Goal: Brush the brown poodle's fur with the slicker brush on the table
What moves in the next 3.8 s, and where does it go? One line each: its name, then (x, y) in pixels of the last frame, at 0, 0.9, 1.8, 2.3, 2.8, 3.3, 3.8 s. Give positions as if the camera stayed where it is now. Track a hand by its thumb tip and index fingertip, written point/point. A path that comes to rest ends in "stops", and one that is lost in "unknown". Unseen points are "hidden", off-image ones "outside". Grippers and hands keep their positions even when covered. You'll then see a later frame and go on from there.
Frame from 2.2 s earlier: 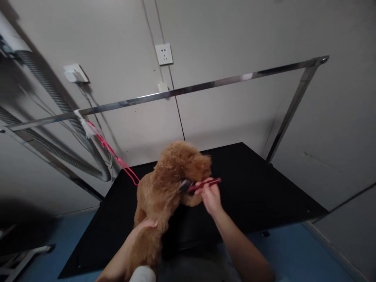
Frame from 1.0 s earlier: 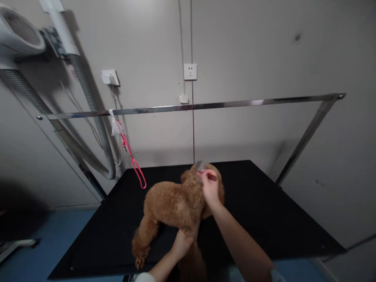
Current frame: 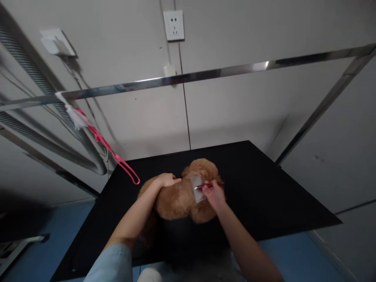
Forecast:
red-handled slicker brush: (200, 188) (190, 195) (182, 200) (205, 191) (179, 209) (201, 194) (190, 206)
brown poodle: (178, 197) (179, 204) (175, 202) (179, 201) (181, 197) (180, 201) (181, 205)
left hand: (181, 178)/(178, 182) (181, 210)/(177, 189) (179, 212)/(161, 190) (175, 215)/(163, 186) (168, 198)/(167, 190) (168, 193)/(168, 196) (165, 201)/(166, 204)
right hand: (212, 179)/(212, 184) (201, 178)/(201, 182) (194, 186)/(196, 188) (206, 190)/(208, 191) (202, 197)/(202, 197) (210, 195)/(212, 196) (196, 202)/(196, 203)

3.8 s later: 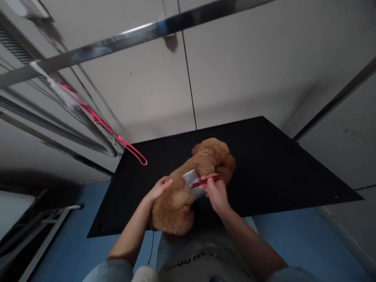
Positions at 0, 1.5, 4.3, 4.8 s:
red-handled slicker brush: (197, 183) (194, 183) (193, 213) (210, 169)
brown poodle: (188, 183) (192, 184) (198, 169) (204, 156)
left hand: (172, 179)/(174, 181) (187, 220)/(181, 204) (178, 187)/(180, 191) (183, 161)/(192, 164)
right hand: (202, 180)/(203, 180) (195, 168)/(195, 168) (200, 199)/(199, 197) (224, 210)/(212, 169)

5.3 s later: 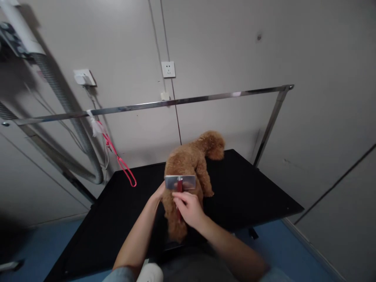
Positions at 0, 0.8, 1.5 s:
red-handled slicker brush: (180, 186) (179, 269) (180, 237)
left hand: (177, 183)/(178, 182) (172, 192)/(175, 194) (176, 203)/(177, 198)
right hand: (176, 207)/(171, 203) outside (182, 261)/(176, 261)

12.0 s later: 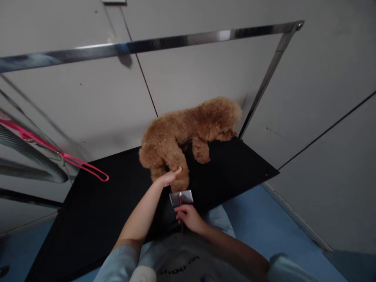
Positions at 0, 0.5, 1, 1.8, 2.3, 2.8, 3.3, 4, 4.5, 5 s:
red-handled slicker brush: (181, 201) (187, 187) (202, 161) (181, 202) (167, 165) (154, 165) (130, 164) (143, 148) (159, 125) (169, 130)
brown poodle: (182, 130) (187, 129) (187, 122) (174, 152) (176, 146) (182, 130) (163, 142) (175, 148) (229, 128) (217, 113)
left hand: (181, 168)/(184, 171) (181, 165)/(182, 170) (205, 139)/(204, 136) (161, 171)/(163, 167) unknown
right hand: (175, 214)/(172, 214) (188, 192)/(184, 193) (201, 169)/(197, 168) (188, 204)/(181, 208) (174, 175)/(167, 171) unknown

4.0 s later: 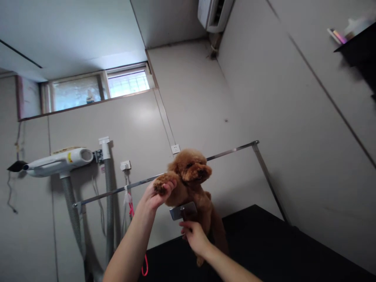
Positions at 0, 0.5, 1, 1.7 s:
red-handled slicker brush: (183, 213) (190, 199) (196, 201) (184, 200)
brown poodle: (193, 197) (202, 189) (198, 186) (186, 191)
left hand: (167, 179)/(170, 175) (187, 163)/(190, 159) (168, 173)/(168, 168) (159, 185)/(163, 181)
right hand: (183, 222)/(177, 219) (195, 215)/(189, 214) (196, 215)/(190, 215) (186, 217)/(180, 218)

